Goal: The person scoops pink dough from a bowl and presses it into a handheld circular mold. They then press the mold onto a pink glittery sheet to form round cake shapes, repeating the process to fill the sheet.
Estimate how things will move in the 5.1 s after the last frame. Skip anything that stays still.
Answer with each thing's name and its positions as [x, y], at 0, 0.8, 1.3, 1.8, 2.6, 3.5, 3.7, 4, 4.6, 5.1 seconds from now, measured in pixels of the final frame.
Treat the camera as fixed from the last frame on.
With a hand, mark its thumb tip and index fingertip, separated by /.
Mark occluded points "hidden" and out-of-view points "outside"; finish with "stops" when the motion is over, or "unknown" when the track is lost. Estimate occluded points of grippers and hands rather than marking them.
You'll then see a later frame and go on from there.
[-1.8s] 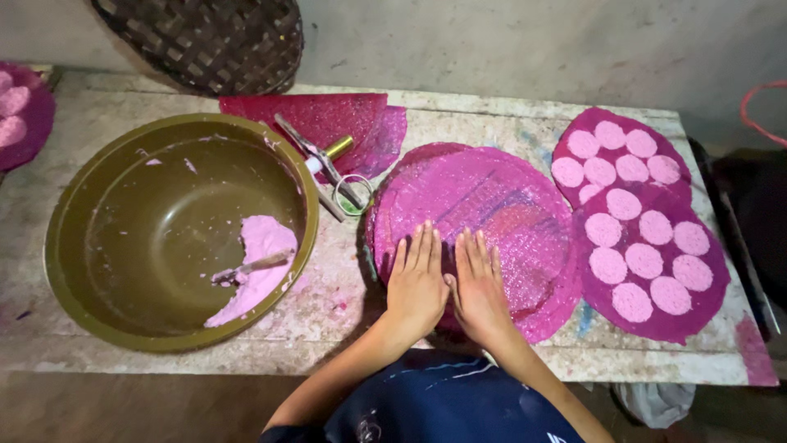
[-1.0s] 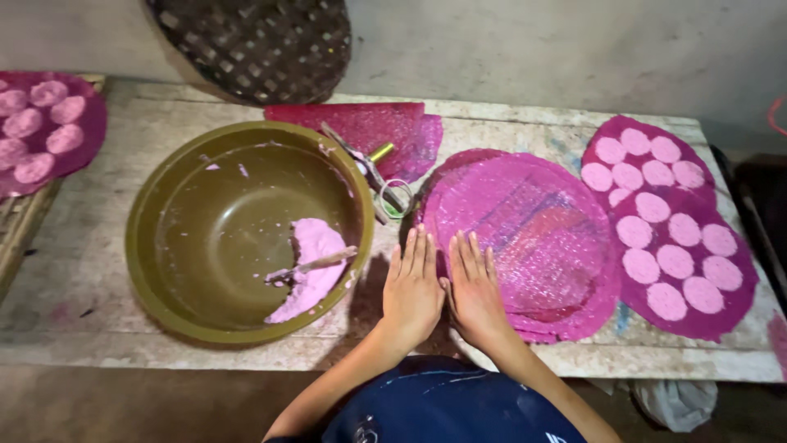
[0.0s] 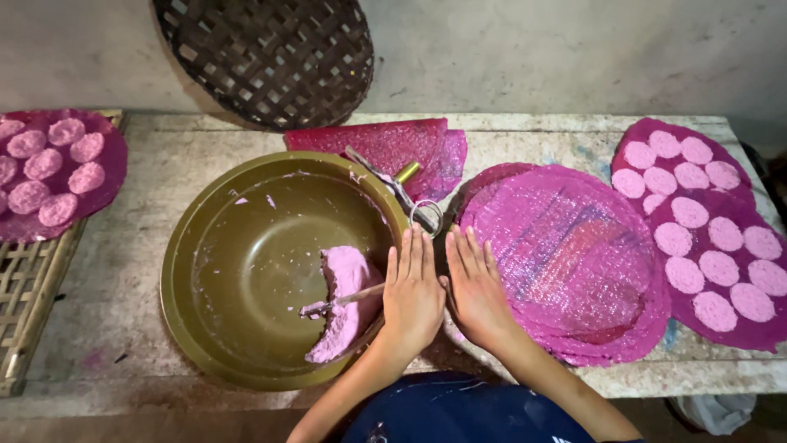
white plastic ring mold: [425, 218] [438, 205] [506, 242] [506, 242] [506, 242] [506, 242] [506, 242] [506, 242] [506, 242] [499, 250]
wooden dough press with brass nozzle: [391, 185] [391, 185] [385, 192] [454, 132] [533, 241] [506, 226] [495, 227] [503, 236] [499, 221] [567, 198]
left hand: [441, 278]/[424, 235] [387, 296]/[364, 251] [386, 301]/[367, 253] [419, 284]/[420, 253] [428, 190]/[459, 194] [418, 188]/[439, 198] [406, 184]/[429, 196] [417, 193]/[437, 203] [421, 178]/[439, 187] [504, 276]/[485, 219]
right hand: [443, 278]/[452, 232] [449, 198]/[441, 183] [440, 231]/[444, 202] [483, 182]/[487, 166] [570, 231]/[572, 270] [539, 225]/[550, 237] [528, 227]/[533, 238] [535, 233]/[551, 260] [533, 218]/[535, 229] [617, 235]/[584, 243]

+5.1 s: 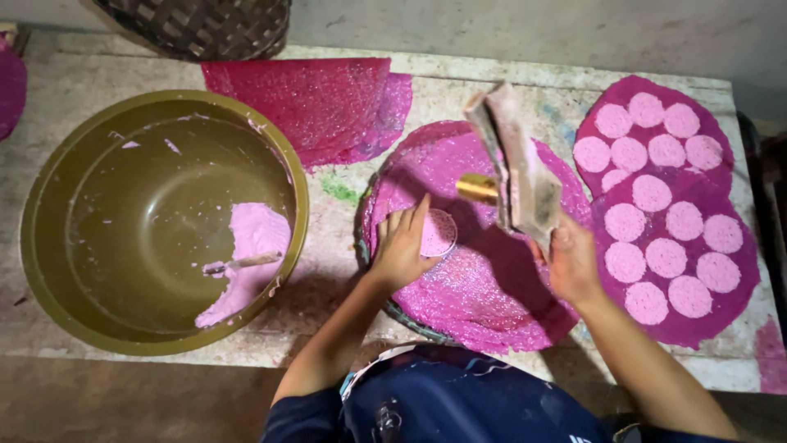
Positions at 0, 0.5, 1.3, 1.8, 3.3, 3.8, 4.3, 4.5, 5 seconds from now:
white plastic ring mold: [434, 233] [440, 225] [408, 204] stops
wooden dough press with brass nozzle: [516, 178] [574, 195] outside [137, 405] outside [116, 327] [108, 316] [97, 316] outside
dough-covered wooden spatula: [243, 263] [243, 263] [243, 263] [243, 263] [247, 293] [205, 293] [195, 291] [187, 296] [148, 280]
left hand: [441, 260]/[423, 192] [442, 253]/[423, 182] outside outside/[161, 404] outside [169, 337]/[138, 311] [148, 341]/[113, 297] [123, 325]/[123, 305] [24, 336]/outside
right hand: [563, 233]/[530, 232] [613, 263]/[568, 253] outside [220, 277]/[191, 297] [203, 338]/[196, 322] [124, 352]/[103, 341] [149, 337]/[134, 329] [158, 345]/[130, 332] [140, 337]/[88, 314]

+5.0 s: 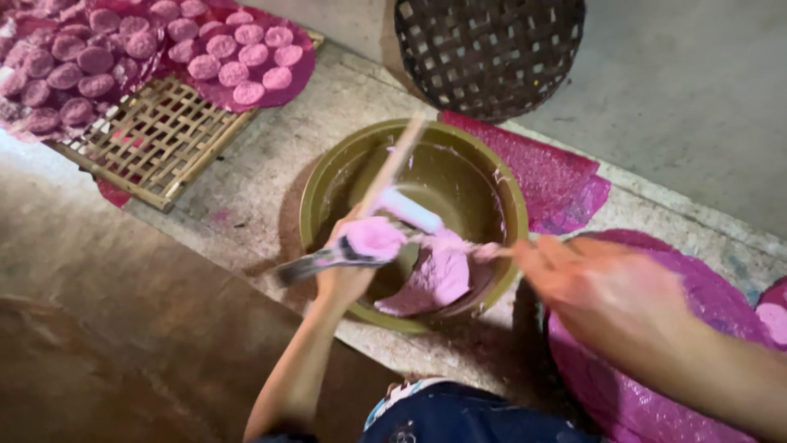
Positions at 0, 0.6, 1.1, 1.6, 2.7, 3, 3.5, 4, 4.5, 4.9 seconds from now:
white plastic ring mold: [640, 289] [640, 289] [640, 289] [640, 289] [640, 289] [640, 289] [640, 289] [633, 333] [676, 329] [676, 329]
wooden dough press with brass nozzle: [369, 229] [377, 226] [378, 207] [355, 184] [717, 427] [775, 415] outside outside [704, 387] [729, 367]
dough-covered wooden spatula: [461, 246] [464, 244] [440, 261] [441, 273] [475, 273] stops
round pink mesh sheets on a tray: [658, 338] [658, 338] [658, 338] [658, 338] [658, 338] [658, 338] [657, 364] [724, 352] stops
left hand: [396, 243]/[387, 222] [400, 237]/[405, 232] [407, 230]/[387, 196] [383, 203]/[370, 185] outside/[682, 422] [655, 296]/[661, 247] [567, 335]/[546, 303] [611, 354]/[633, 295] [659, 275]/[697, 275] [667, 275]/[688, 261]
right hand: [558, 282]/[518, 250] [528, 265]/[510, 250] [478, 287]/[464, 257] [487, 301]/[467, 277] outside outside outside/[786, 434] outside/[781, 417] outside outside/[743, 428]

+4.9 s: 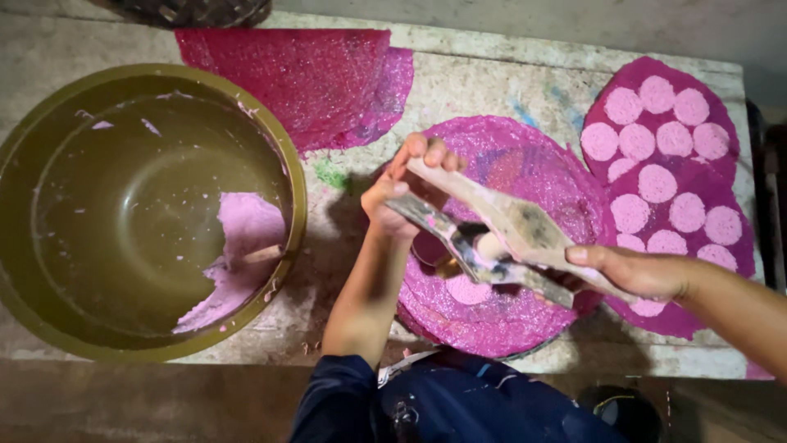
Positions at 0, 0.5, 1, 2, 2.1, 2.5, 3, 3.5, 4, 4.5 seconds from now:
wooden dough press with brass nozzle: [504, 240] [447, 218] [459, 213] [449, 204] [444, 204] [548, 200] [611, 203] [583, 205] [488, 231] [433, 219]
round pink mesh sheets on a tray: [498, 236] [498, 236] [498, 236] [498, 236] [498, 236] [498, 236] [482, 228] [481, 227] [482, 219] [482, 219]
left hand: [400, 187]/[415, 158] [348, 152]/[358, 154] [361, 150]/[378, 154] [358, 142]/[374, 139] [353, 139]/[375, 133] [431, 270]/[429, 195] [417, 175]/[383, 134] [417, 267]/[417, 235] [404, 214]/[414, 169] [314, 163]/[344, 179]
right hand: [575, 253]/[550, 265] [499, 231]/[496, 274] [505, 230]/[511, 260] [493, 222]/[493, 246] [489, 224]/[481, 225] [585, 244]/[549, 241] [666, 271]/[590, 240] [635, 257]/[559, 240] [551, 249]/[503, 263] [474, 227]/[479, 244]

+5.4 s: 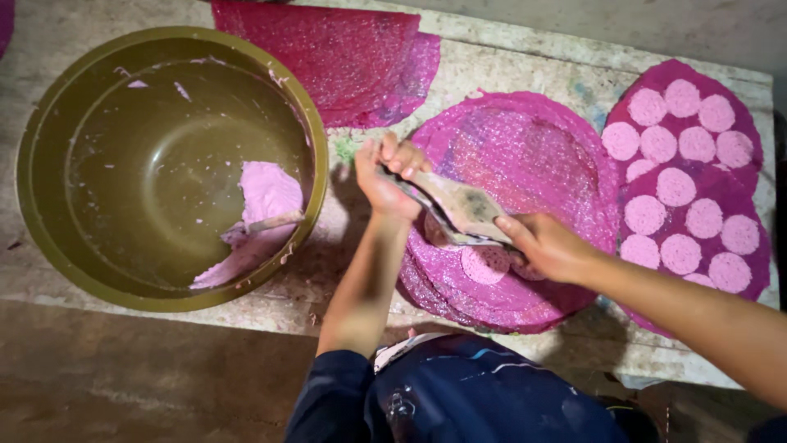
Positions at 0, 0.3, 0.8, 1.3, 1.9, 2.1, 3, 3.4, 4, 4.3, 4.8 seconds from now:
white plastic ring mold: [445, 229] [445, 229] [445, 229] [467, 212] [458, 162] stops
wooden dough press with brass nozzle: [465, 210] [466, 193] [475, 189] [637, 188] [590, 431] outside [77, 293] [63, 322] [73, 320] outside [115, 292]
dough-covered wooden spatula: [266, 224] [266, 224] [266, 224] [266, 224] [266, 224] [266, 224] [211, 267] [239, 212] [217, 274] [176, 308] [132, 297]
left hand: [367, 140]/[386, 159] [375, 128]/[390, 146] [390, 141]/[424, 130] [466, 246]/[461, 168] [542, 441]/[561, 411] [543, 435]/[540, 411] [134, 327]/[120, 308] [104, 310]/[66, 304] [111, 302]/[46, 293] [7, 317]/outside [155, 299]/[121, 260]
right hand: [500, 219]/[504, 245] [504, 203]/[502, 209] [518, 217]/[505, 205] [671, 257]/[608, 250] outside/[697, 408] outside [202, 264]/[174, 221] [242, 223]/[249, 217] [246, 285]/[219, 275] [201, 309]/[184, 295] [149, 311]/[129, 301]

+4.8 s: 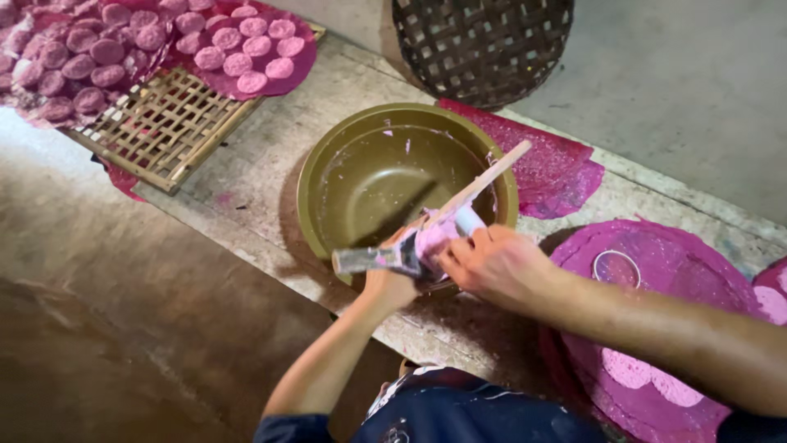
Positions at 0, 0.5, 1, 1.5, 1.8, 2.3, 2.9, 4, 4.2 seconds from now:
wooden dough press with brass nozzle: [418, 244] [422, 243] [417, 239] [430, 234] [376, 217] [388, 207] [399, 211] [725, 387] [763, 390]
dough-covered wooden spatula: [437, 250] [442, 257] [448, 252] [447, 250] [432, 204] [447, 221] [456, 261] [512, 248] [512, 248]
left hand: [438, 259]/[434, 226] [428, 259]/[423, 217] [442, 260]/[433, 218] [431, 244]/[428, 204] [396, 215]/[391, 203] [409, 222]/[394, 194] [420, 248]/[417, 226] [718, 402]/[691, 387] [622, 282]/[623, 254]
right hand: [469, 258]/[456, 248] [478, 259]/[463, 246] [492, 253]/[489, 247] [490, 259]/[489, 249] [526, 248]/[497, 215] [478, 257]/[466, 228] [486, 243]/[474, 205] outside/[711, 424] outside/[738, 422]

